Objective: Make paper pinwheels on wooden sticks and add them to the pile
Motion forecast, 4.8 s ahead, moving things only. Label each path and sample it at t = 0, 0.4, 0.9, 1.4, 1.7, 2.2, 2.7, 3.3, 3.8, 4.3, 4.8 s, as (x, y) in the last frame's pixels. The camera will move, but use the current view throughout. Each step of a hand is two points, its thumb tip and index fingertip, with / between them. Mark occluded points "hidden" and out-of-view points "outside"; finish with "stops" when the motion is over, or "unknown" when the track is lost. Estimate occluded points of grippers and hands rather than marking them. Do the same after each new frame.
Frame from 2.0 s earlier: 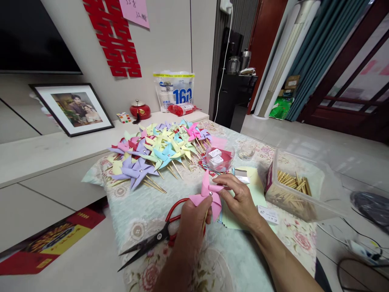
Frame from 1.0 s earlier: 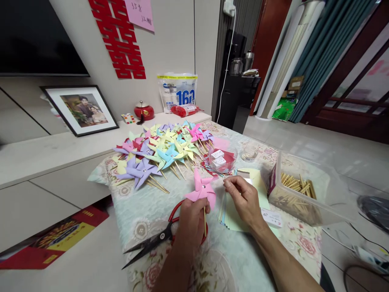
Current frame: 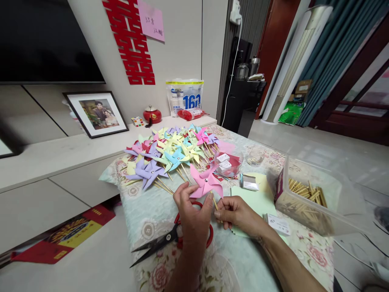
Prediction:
pink paper pinwheel on a stick: (206, 183) (205, 184) (204, 182) (208, 185) (208, 187) (207, 183) (231, 153) (212, 122) (203, 134) (202, 137) (197, 139)
left hand: (208, 195)/(196, 187) (206, 193)/(203, 194) (195, 191)/(193, 186) (197, 192)/(196, 186) (200, 194)/(198, 191) (198, 192)/(195, 186) (214, 210)/(225, 202) (223, 217)/(234, 207) (222, 217)/(234, 209) (222, 213)/(233, 208) (223, 212)/(232, 208)
right hand: (212, 215)/(217, 218) (212, 218)/(217, 221) (215, 212)/(218, 216) (229, 193)/(229, 201) (229, 193)/(230, 202) (230, 191)/(230, 200) (234, 176)/(232, 178) (215, 142)/(215, 144) (207, 146)/(208, 145) (203, 147)/(206, 145) (205, 153)/(206, 152)

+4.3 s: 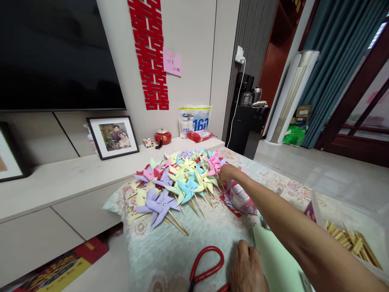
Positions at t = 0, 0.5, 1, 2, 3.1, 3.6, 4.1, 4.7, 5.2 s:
pink paper pinwheel on a stick: (215, 163) (212, 166) (206, 159) (171, 204) (162, 212) stops
empty small cardboard box: (264, 221) (264, 221) (264, 221) (264, 221) (264, 221) (264, 221) (264, 221) (271, 218) (251, 236)
left hand: (247, 264)/(258, 257) (248, 264)/(258, 257) (249, 266)/(258, 257) (252, 262)/(249, 237) (256, 271)/(259, 241) unknown
right hand: (218, 175)/(220, 172) (221, 182)/(221, 181) (214, 175)/(213, 177) (185, 223)/(183, 226) (170, 238)/(173, 238) (165, 285)/(173, 276) (271, 287)/outside (289, 238)/(277, 231) (273, 258)/(256, 244)

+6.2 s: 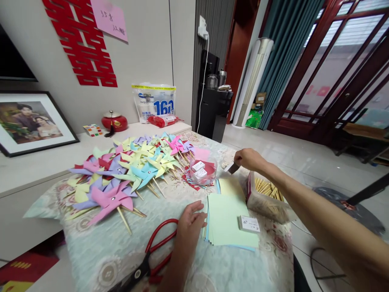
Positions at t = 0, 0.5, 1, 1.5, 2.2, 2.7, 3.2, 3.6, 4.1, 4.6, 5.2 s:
empty small cardboard box: (235, 167) (237, 167) (239, 167) (242, 171) stops
small white box of thumbtacks: (198, 166) (198, 166) (198, 166) (198, 166) (198, 166) (198, 166) (198, 166) (198, 166) (204, 162) (196, 208) (197, 209)
left hand: (205, 211)/(202, 203) (205, 212)/(202, 205) (204, 212)/(202, 205) (205, 212)/(202, 206) (205, 213)/(202, 206) (205, 213)/(202, 206) (204, 215)/(202, 207) (204, 215)/(202, 207) (205, 212)/(203, 206) (193, 201)/(195, 196) (199, 204)/(196, 200)

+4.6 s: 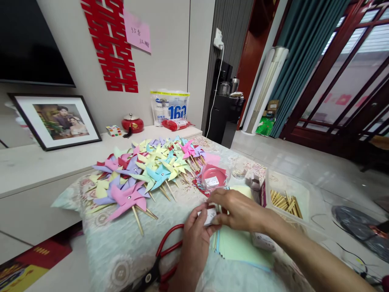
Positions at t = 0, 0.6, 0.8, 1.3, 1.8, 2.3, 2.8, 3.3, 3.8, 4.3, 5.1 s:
small white box of thumbtacks: (208, 216) (208, 217) (209, 217) (204, 211) (205, 209) (203, 211) (204, 211) stops
clear and red plastic bag: (213, 178) (215, 170) (215, 170) (216, 174) stops
left hand: (207, 208)/(208, 203) (211, 211)/(207, 207) (212, 212)/(207, 207) (195, 202)/(200, 199) (202, 211)/(197, 198) (204, 214)/(195, 201) (206, 215)/(198, 202) (205, 217)/(198, 202) (205, 218)/(196, 202) (205, 214)/(197, 202) (205, 214)/(199, 205)
right hand: (219, 213)/(211, 206) (222, 177)/(222, 179) (221, 176)/(221, 179) (218, 190)/(213, 187) (207, 215)/(204, 203) (212, 208)/(204, 206) (211, 211)/(205, 210) (211, 212)/(205, 211) (212, 215)/(206, 212) (213, 216)/(206, 214) (213, 212)/(206, 212)

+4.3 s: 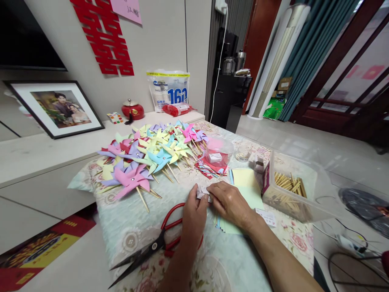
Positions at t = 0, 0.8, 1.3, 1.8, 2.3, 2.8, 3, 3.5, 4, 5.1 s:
small white box of thumbtacks: (203, 193) (205, 193) (206, 194) (209, 194) (210, 198) (208, 196) (207, 195) (206, 194) (210, 195) (212, 199)
left hand: (206, 194)/(198, 184) (206, 194)/(200, 186) (208, 194)/(202, 186) (210, 196)/(204, 185) (213, 202)/(209, 186) (211, 197)/(204, 184) (212, 199)/(203, 183) (209, 198)/(203, 184) (213, 200)/(206, 184) (207, 189)/(209, 186)
right hand: (213, 196)/(207, 194) (213, 192)/(206, 192) (211, 191)/(208, 192) (216, 183)/(212, 186) (215, 182)/(213, 186) (212, 188)/(209, 182) (209, 193)/(208, 179) (216, 193)/(209, 178) (213, 197)/(208, 177) (214, 183)/(216, 189)

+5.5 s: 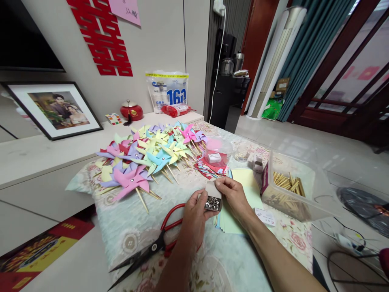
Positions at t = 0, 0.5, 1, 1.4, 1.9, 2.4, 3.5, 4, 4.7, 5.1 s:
small white box of thumbtacks: (213, 202) (210, 201) (204, 198) (203, 196) (204, 197) (214, 194) (235, 197) stops
left hand: (209, 190)/(210, 191) (207, 189)/(206, 193) (201, 187)/(200, 189) (198, 187)/(199, 187) (198, 188)/(198, 186) (198, 187)/(203, 187) (205, 189)/(204, 189) stops
right hand: (214, 182)/(215, 185) (215, 184)/(214, 179) (208, 192)/(205, 187) (206, 196)/(203, 187) (205, 205)/(202, 190) (218, 199)/(216, 191) (251, 164)/(247, 168) (245, 170)/(237, 172) stops

